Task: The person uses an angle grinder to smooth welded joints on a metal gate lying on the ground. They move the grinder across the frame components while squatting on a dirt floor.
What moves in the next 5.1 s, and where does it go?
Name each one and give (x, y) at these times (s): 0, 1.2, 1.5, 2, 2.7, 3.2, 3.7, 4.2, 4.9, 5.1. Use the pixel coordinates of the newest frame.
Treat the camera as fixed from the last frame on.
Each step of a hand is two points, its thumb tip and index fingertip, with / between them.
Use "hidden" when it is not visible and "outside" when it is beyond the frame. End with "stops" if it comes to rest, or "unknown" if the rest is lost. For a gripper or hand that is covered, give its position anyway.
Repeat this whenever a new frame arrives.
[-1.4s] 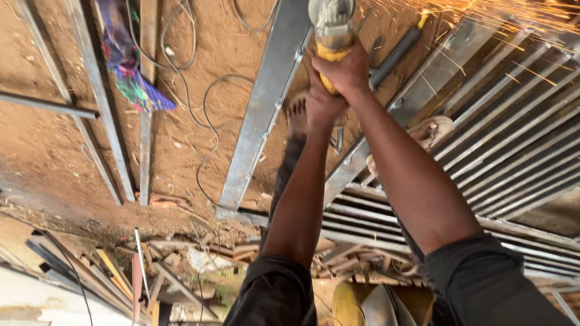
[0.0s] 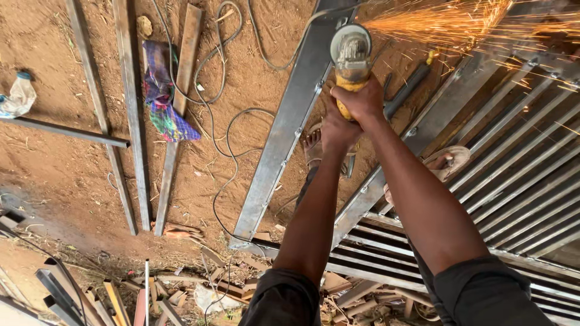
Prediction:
yellow angle grinder: (352, 80) (344, 86) (350, 84) (361, 93) (396, 123) (371, 93) (360, 78) (356, 79) (352, 81) (351, 81)
left hand: (372, 122)/(330, 94) (370, 126)/(326, 99) (371, 122)/(327, 99) (383, 128)/(337, 112) (443, 134)/(396, 142) (412, 100)/(379, 104) (402, 94)/(356, 94) (394, 93)/(353, 96) (388, 94)/(348, 96) (387, 93)/(352, 96)
right hand: (334, 90)/(349, 74) (330, 94)/(347, 76) (331, 92)/(348, 76) (344, 106)/(357, 93) (389, 141)/(398, 115) (367, 116)/(369, 88) (357, 96)/(359, 66) (352, 94)/(353, 65) stops

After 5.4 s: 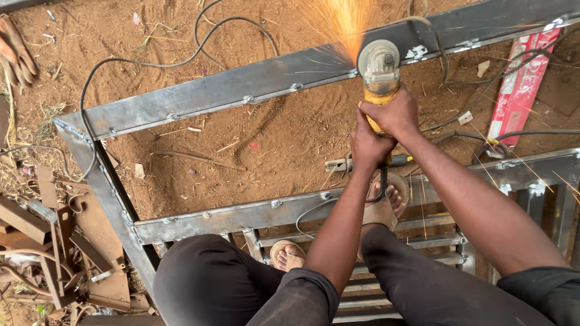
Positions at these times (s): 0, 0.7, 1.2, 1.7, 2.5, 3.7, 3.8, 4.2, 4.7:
yellow angle grinder: (381, 94) (380, 96) (381, 93) (379, 94) (373, 98) (328, 104) (329, 101) (332, 100) (324, 100)
left hand: (397, 131)/(366, 107) (398, 133)/(369, 110) (397, 130)/(369, 109) (395, 132)/(366, 107) (387, 136)/(359, 107) (358, 127)/(324, 114) (356, 130)/(323, 113) (356, 130)/(324, 110) (349, 123)/(311, 108)
right hand: (364, 105)/(385, 89) (365, 108)/(384, 90) (364, 104)/(386, 87) (362, 105)/(384, 87) (357, 105)/(381, 86) (317, 116)/(333, 91) (313, 114)/(329, 91) (317, 112)/(333, 89) (312, 111)/(326, 85)

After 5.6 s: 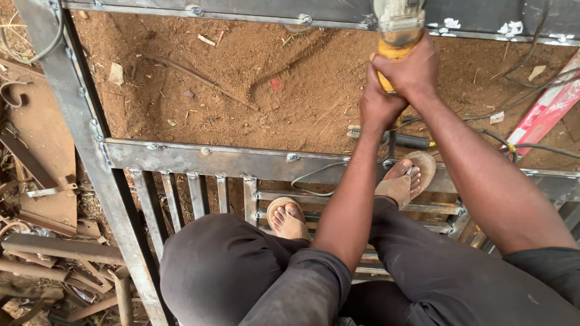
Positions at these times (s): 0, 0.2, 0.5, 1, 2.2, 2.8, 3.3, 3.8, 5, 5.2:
yellow angle grinder: (398, 49) (390, 55) (388, 57) (391, 60) (375, 74) (344, 72) (349, 65) (349, 64) (341, 54) (351, 58)
left hand: (414, 91)/(379, 57) (413, 92)/(375, 56) (410, 94)/(369, 62) (410, 99)/(379, 70) (423, 108)/(367, 84) (385, 98)/(330, 85) (387, 94)/(338, 81) (388, 93)/(338, 78) (380, 88)/(334, 69) (387, 96)/(340, 70)
right hand: (374, 60)/(398, 37) (371, 64)/(398, 38) (369, 65)/(395, 39) (372, 69)/(401, 43) (359, 83)/(382, 45) (332, 85)/(347, 57) (338, 82)/(347, 62) (334, 80)/(346, 56) (329, 72)/(345, 47) (331, 74)/(345, 50)

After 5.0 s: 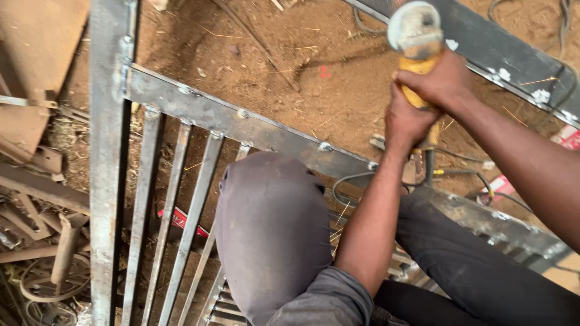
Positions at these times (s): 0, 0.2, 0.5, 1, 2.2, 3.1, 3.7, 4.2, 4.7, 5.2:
yellow angle grinder: (420, 66) (427, 74) (423, 66) (421, 69) (312, 135) (309, 133) (315, 126) (310, 132) (311, 135) (317, 133)
left hand: (449, 109)/(405, 77) (451, 117)/(409, 81) (444, 111)/(407, 76) (449, 109)/(408, 77) (349, 123)/(328, 129) (344, 125)/(334, 123) (355, 119)/(337, 117) (348, 122)/(336, 117) (345, 127)/(333, 120) (349, 120)/(336, 116)
right hand: (402, 79)/(420, 61) (404, 81)/(420, 64) (399, 77)/(418, 62) (402, 79)/(421, 61) (315, 156)/(302, 122) (310, 159)/(298, 119) (315, 154)/(306, 116) (312, 159)/(302, 120) (313, 160)/(302, 124) (317, 159)/(306, 121)

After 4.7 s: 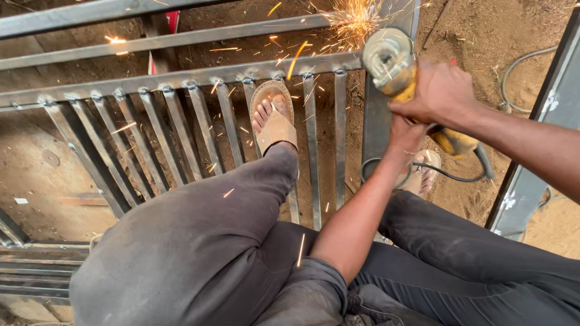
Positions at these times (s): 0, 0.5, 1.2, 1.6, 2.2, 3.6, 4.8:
yellow angle grinder: (410, 88) (416, 93) (424, 95) (426, 92) (415, 90) (423, 68) (416, 59)
left hand: (437, 117)/(426, 102) (446, 116)/(434, 102) (459, 117)/(451, 110) (460, 117)/(452, 110) (447, 110)/(444, 101) (454, 96)/(416, 72) (452, 99)/(398, 64)
right hand: (394, 105)/(428, 71) (398, 109)/(430, 73) (405, 110)/(433, 83) (405, 113)/(434, 80) (399, 108)/(427, 75) (403, 79)/(436, 51) (395, 69)/(411, 46)

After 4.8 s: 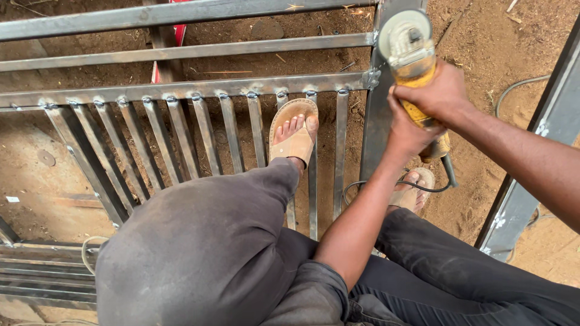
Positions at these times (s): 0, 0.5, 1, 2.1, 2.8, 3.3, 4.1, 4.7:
yellow angle grinder: (417, 81) (412, 73) (414, 74) (407, 78) (413, 74) (406, 78) (411, 84) (436, 69)
left hand: (450, 122)/(400, 85) (445, 109)/(401, 81) (447, 113)/(403, 83) (446, 112)/(398, 86) (449, 110)/(402, 84) (447, 113)/(398, 87) (447, 120)/(401, 91) (466, 113)/(422, 80)
right hand: (396, 90)/(413, 69) (389, 82)/(411, 58) (391, 85)/(409, 67) (388, 90)/(411, 63) (390, 86)/(409, 65) (387, 89)/(410, 64) (388, 96)/(410, 69) (416, 81)/(433, 66)

